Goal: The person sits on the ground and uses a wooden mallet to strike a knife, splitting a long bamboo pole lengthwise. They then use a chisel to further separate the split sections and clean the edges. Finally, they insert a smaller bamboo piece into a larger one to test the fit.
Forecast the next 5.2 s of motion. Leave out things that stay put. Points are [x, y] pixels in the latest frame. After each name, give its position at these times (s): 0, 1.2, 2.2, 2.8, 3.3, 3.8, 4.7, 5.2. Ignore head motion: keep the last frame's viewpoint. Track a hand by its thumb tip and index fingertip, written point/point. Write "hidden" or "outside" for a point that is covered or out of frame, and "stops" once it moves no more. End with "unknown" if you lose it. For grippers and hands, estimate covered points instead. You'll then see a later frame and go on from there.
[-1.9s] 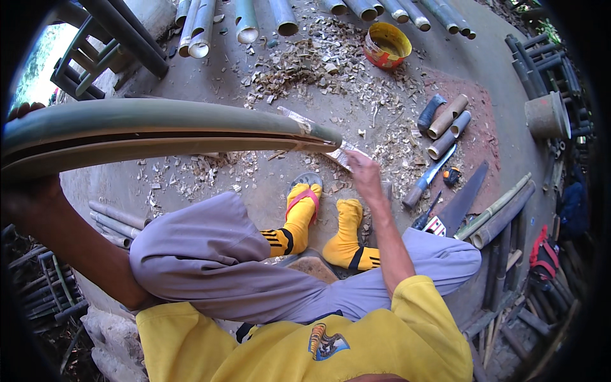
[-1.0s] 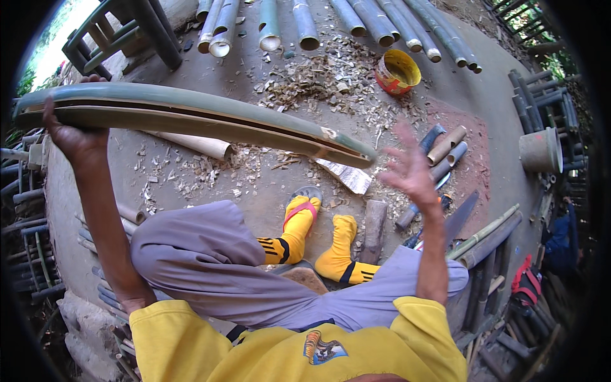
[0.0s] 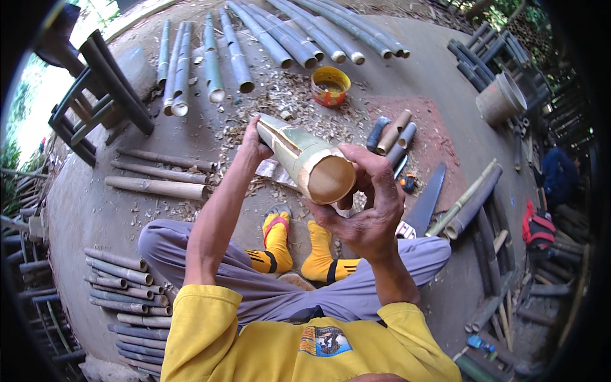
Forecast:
thick green bamboo pole with a long slot: [298, 153] [241, 96] [246, 86] [223, 91] [229, 85] [223, 89] [215, 89] [203, 92]
black-handled chisel: hidden [403, 207] [315, 195] [301, 179] [308, 175] [302, 180] [298, 173] [307, 175]
left hand: [258, 111]/[277, 120] [255, 98]/[241, 87] [266, 81]/[248, 48] [235, 76]/[213, 55] [238, 68]/[217, 50] [233, 73]/[222, 52] [214, 74]/[217, 58] [209, 76]/[202, 67]
right hand: [310, 202]/[342, 150] [385, 213]/[395, 206] [319, 215]/[323, 208] [304, 197]/[310, 185] [305, 188]/[309, 182] [305, 189]/[310, 184] [304, 186]/[309, 180] [308, 190]/[315, 185]

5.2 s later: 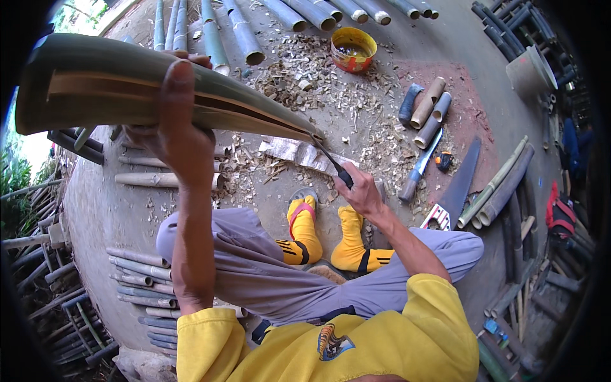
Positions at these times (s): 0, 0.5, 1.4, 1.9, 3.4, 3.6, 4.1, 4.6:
thick green bamboo pole with a long slot: [181, 95] [275, 207] [376, 286] [202, 158] [329, 230] [352, 229] [232, 99] [282, 77]
black-handled chisel: [335, 163] [369, 196] [381, 177] [409, 213] [474, 224] [474, 220] [379, 192] [330, 178]
left hand: [184, 72]/[175, 59] [354, 226]/[286, 109] [397, 276]/[400, 229] [136, 152]/[118, 108] [389, 245]/[346, 188] [381, 244]/[357, 184] [289, 25]/[146, 23] [290, 2]/outside
right hand: [337, 179]/[344, 172] [360, 195]/[367, 188] [378, 218]/[385, 213] [382, 221]/[389, 215] [376, 223]/[420, 189] [375, 219]/[418, 188] [365, 215]/[379, 198] [328, 199]/[335, 183]

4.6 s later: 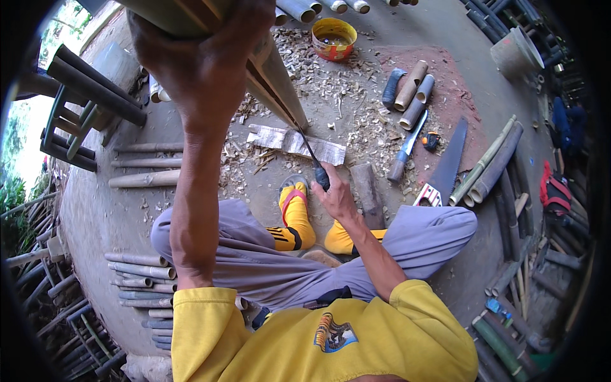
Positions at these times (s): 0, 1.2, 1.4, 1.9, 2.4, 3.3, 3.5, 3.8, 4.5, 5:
thick green bamboo pole with a long slot: [253, 57] [245, 54] [243, 53] [245, 51] [196, 67] [159, 95] [157, 111] [155, 147] [226, 200] [229, 140]
black-handled chisel: [315, 160] [301, 140] [306, 142] [314, 146] [323, 158] [438, 112] [439, 112] [446, 118] stops
left hand: outside outside outside outside outside outside/[147, 3] [135, 30]/[122, 40] [107, 117]/[109, 110] [120, 234]/[125, 225] [246, 222]/[242, 220]
right hand: [315, 182]/[322, 166] [303, 156]/[309, 149] [301, 151]/[310, 146] [312, 156]/[318, 150] [326, 176]/[331, 167] [437, 124]/[442, 117] [439, 126]/[445, 118] [408, 115]/[414, 96] [351, 163]/[343, 132] [302, 176]/[303, 159]

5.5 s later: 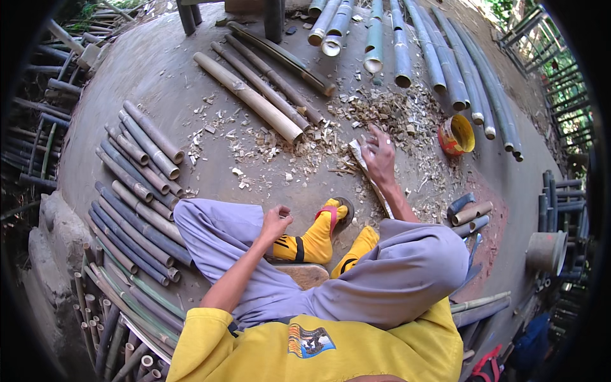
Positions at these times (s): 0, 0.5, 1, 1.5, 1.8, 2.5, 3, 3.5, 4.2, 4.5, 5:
thin green bamboo pole: [479, 301] [479, 301] [479, 301] [470, 307] [474, 306] [483, 274] [390, 154] [263, 166] stops
short tan bamboo tube with a hole: [472, 212] [472, 212] [472, 212] [472, 212] [472, 212] [472, 212] [472, 212] [472, 212] [448, 194] [416, 168] [411, 166]
short grey bamboo tube with a hole: [471, 226] [471, 226] [471, 226] [471, 226] [471, 226] [471, 226] [471, 226] [473, 226] [434, 224] [430, 179] [421, 189]
long pale notched wooden block: [368, 175] [368, 175] [368, 175] [368, 175] [368, 175] [368, 175] [368, 175] [368, 175] [368, 175] [377, 184] [418, 223]
left hand: [290, 218]/[287, 212] [295, 221]/[294, 214] [295, 221]/[294, 213] [298, 224]/[297, 215] [297, 226]/[295, 218] [312, 223]/[310, 217] [376, 171]/[362, 157] [264, 168]/[261, 170] [346, 171]/[360, 148] [360, 180]/[382, 172] [379, 223]/[409, 219]
right hand: [366, 150]/[375, 129] [382, 275]/[390, 267] [407, 286]/[415, 285] [428, 310]/[425, 319] [435, 308]/[434, 319] [431, 278]/[431, 276] [400, 235]/[410, 220] [452, 222]/[469, 219] [447, 231]/[452, 221] [421, 203]/[430, 188] [384, 258]/[407, 241]

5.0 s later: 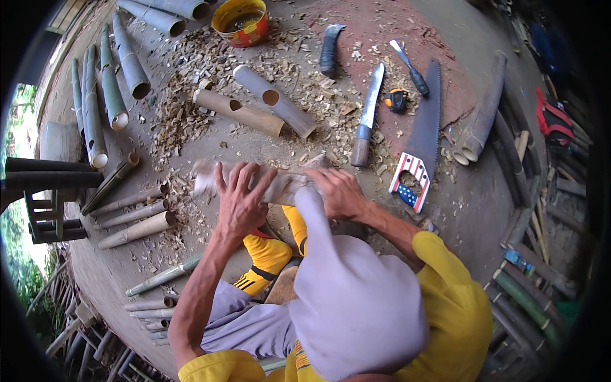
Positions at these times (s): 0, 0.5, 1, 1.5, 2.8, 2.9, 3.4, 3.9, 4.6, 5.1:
thin green bamboo pole: [167, 275] [167, 275] [167, 275] [167, 275] [167, 275] [167, 275] [167, 275] [174, 271] [165, 268] [126, 317]
short grey bamboo tube with a hole: [275, 101] [275, 101] [275, 101] [275, 101] [276, 76] [256, 105] [231, 162] [246, 149] [231, 155] [231, 155]
long pale notched wooden block: [263, 183] [454, 227] [450, 221] stops
small dark notched wooden block: [427, 225] [427, 225] [418, 221] [412, 224] [225, 140] stops
left hand: [261, 205]/[270, 170] [306, 199]/[320, 176] [276, 189]/[277, 169] [259, 202]/[252, 184] [241, 215]/[234, 205] [244, 208]/[236, 199] [254, 165]/[232, 165] [211, 238]/[198, 250] [255, 209]/[254, 197] [169, 234]/[147, 232]
right hand: [310, 211]/[310, 170] [430, 246]/[446, 249] [419, 236]/[431, 219] [409, 246]/[422, 227] [295, 115]/[304, 90] [279, 142]/[283, 118] [258, 189]/[265, 165] [272, 180]/[278, 153] [266, 171]/[252, 149] [312, 54]/[227, 25]

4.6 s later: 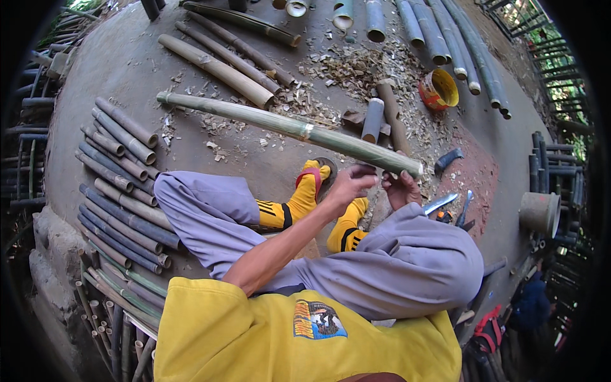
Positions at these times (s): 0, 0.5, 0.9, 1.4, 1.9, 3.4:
thin green bamboo pole: [291, 128] [395, 128] [464, 130] [455, 90] [515, 162] [525, 205]
left hand: [372, 181]/[371, 174] [303, 114]/[305, 93] [503, 120]/[502, 89] [458, 76]/[457, 68] [417, 197]/[419, 186] [355, 194]/[356, 186]
right hand: [404, 174]/[398, 154] [533, 201]/[520, 165] [477, 174]/[482, 142] [425, 180]/[421, 166] [562, 240]/[566, 222] [558, 289]/[576, 267]

